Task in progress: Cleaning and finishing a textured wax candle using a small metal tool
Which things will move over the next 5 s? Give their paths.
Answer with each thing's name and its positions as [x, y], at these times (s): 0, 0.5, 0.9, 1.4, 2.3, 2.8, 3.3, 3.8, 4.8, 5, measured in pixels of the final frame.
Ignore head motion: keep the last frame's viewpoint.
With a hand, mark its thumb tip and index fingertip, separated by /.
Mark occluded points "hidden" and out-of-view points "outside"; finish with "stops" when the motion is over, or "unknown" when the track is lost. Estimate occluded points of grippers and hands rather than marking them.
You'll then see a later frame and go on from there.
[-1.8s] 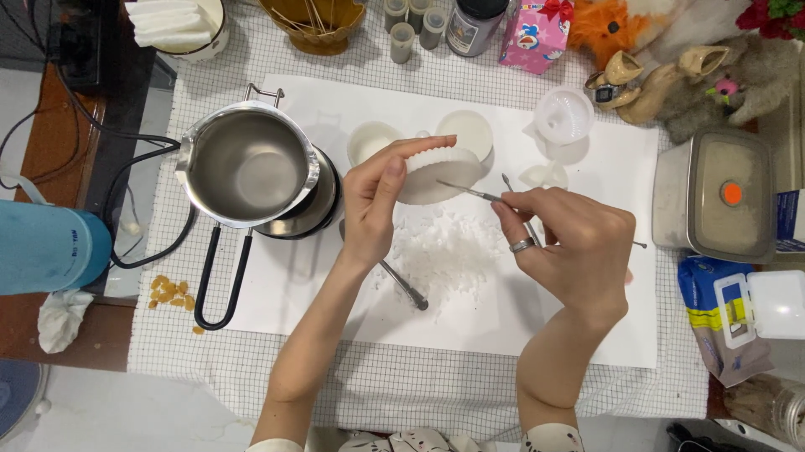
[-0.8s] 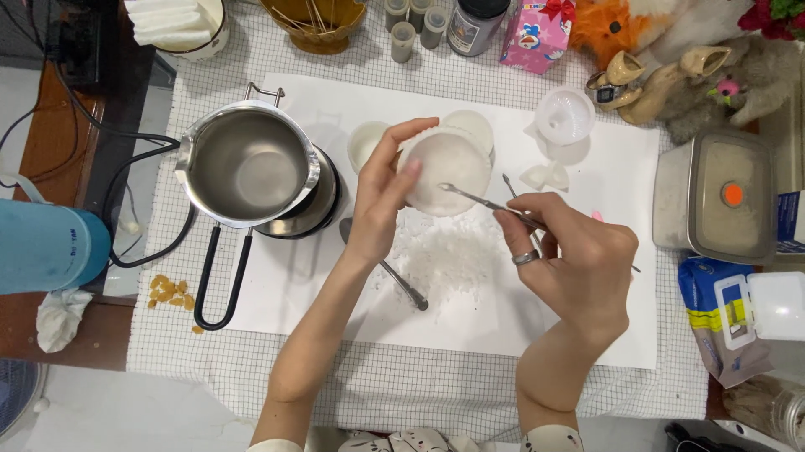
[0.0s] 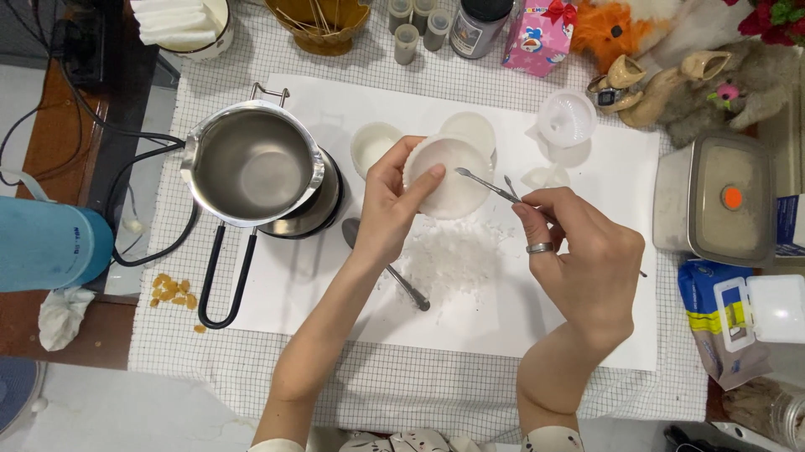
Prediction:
white ribbed wax candle top with knob: [449, 177] [457, 184] [454, 172] [470, 182] [512, 219] [533, 230] [525, 247] [517, 256] [512, 252] [510, 254]
thin metal carving tool: [543, 216] [517, 228] [552, 210] [498, 132] [559, 163] [599, 289] [590, 305] [586, 311] [572, 316] [572, 321]
left hand: [434, 165]/[439, 147] [468, 181]/[469, 146] [410, 157]/[454, 127] [479, 242]/[446, 208] [489, 291]/[444, 159] [492, 286]/[503, 269] [500, 308]/[500, 295] [494, 322]/[490, 310] [481, 308]/[479, 298] [487, 305]/[473, 303]
right hand: [523, 201]/[525, 209] [489, 211]/[498, 226] [534, 185]/[543, 203] [536, 204]/[449, 160] [564, 311]/[528, 164] [528, 332]/[587, 188] [549, 317]/[576, 201] [600, 289]/[567, 205] [608, 275]/[575, 211] [622, 257]/[577, 217]

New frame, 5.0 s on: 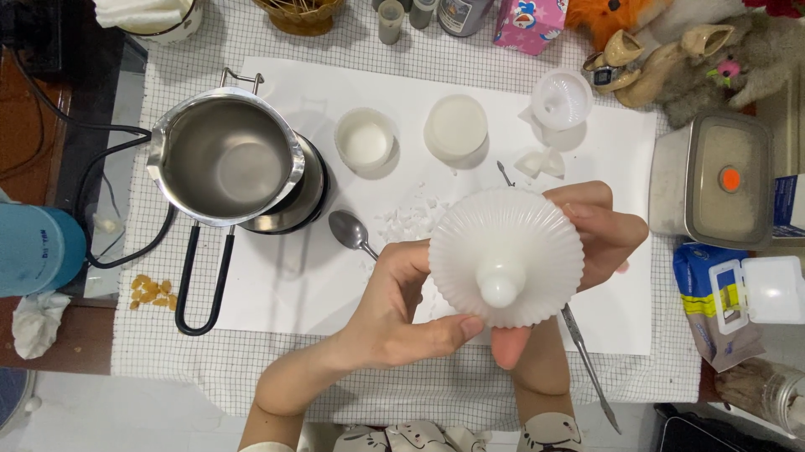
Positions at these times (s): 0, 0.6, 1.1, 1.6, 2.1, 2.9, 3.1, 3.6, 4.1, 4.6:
white ribbed wax candle top with knob: [506, 257] [499, 264] [501, 250] [448, 229] [427, 202] [435, 209] [413, 197] [406, 204] [381, 168] [376, 180]
thin metal carving tool: [572, 328] [563, 330] [559, 325] [497, 287] [506, 254] [526, 233] [550, 282] [469, 285] [527, 215] [492, 220]
left hand: [482, 316]/[467, 312] [472, 327]/[456, 320] [497, 308]/[490, 181] [439, 208]/[505, 185] [406, 166]/[482, 165] [418, 173]/[479, 168] [392, 162]/[452, 156] [391, 171]/[452, 168] [361, 139]/[395, 115] [358, 154]/[390, 138]
right hand: [627, 258]/[578, 215] [543, 242]/[558, 225] [536, 233]/[549, 211] [431, 258]/[484, 186] [449, 231]/[505, 159] [498, 186]/[521, 165] [519, 266]/[503, 244] [425, 256]/[426, 231] [487, 187]/[499, 196] [443, 185]/[455, 202]

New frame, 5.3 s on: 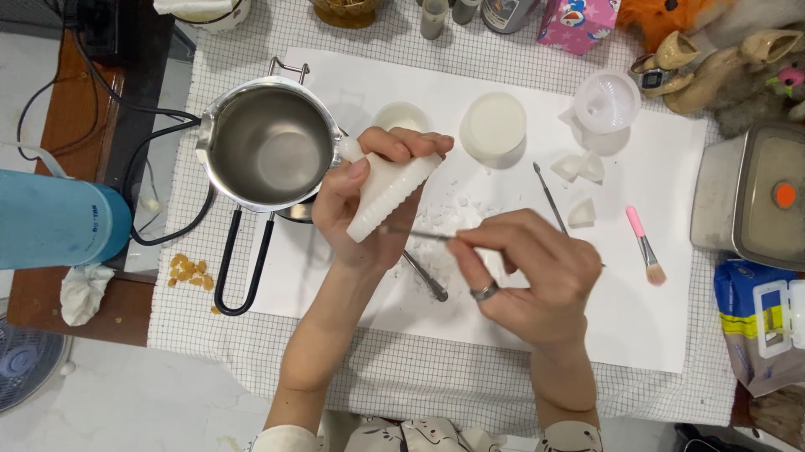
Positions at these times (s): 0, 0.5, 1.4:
white ribbed wax candle top with knob: [390, 192] [396, 197] [376, 204]
thin metal carving tool: [484, 246] [496, 253] [462, 268]
left hand: [361, 169]/[400, 161] [369, 180]/[410, 169] [342, 186]/[384, 180]
right hand: [456, 232]/[466, 237] [453, 225]/[462, 243] [429, 255]/[440, 264]

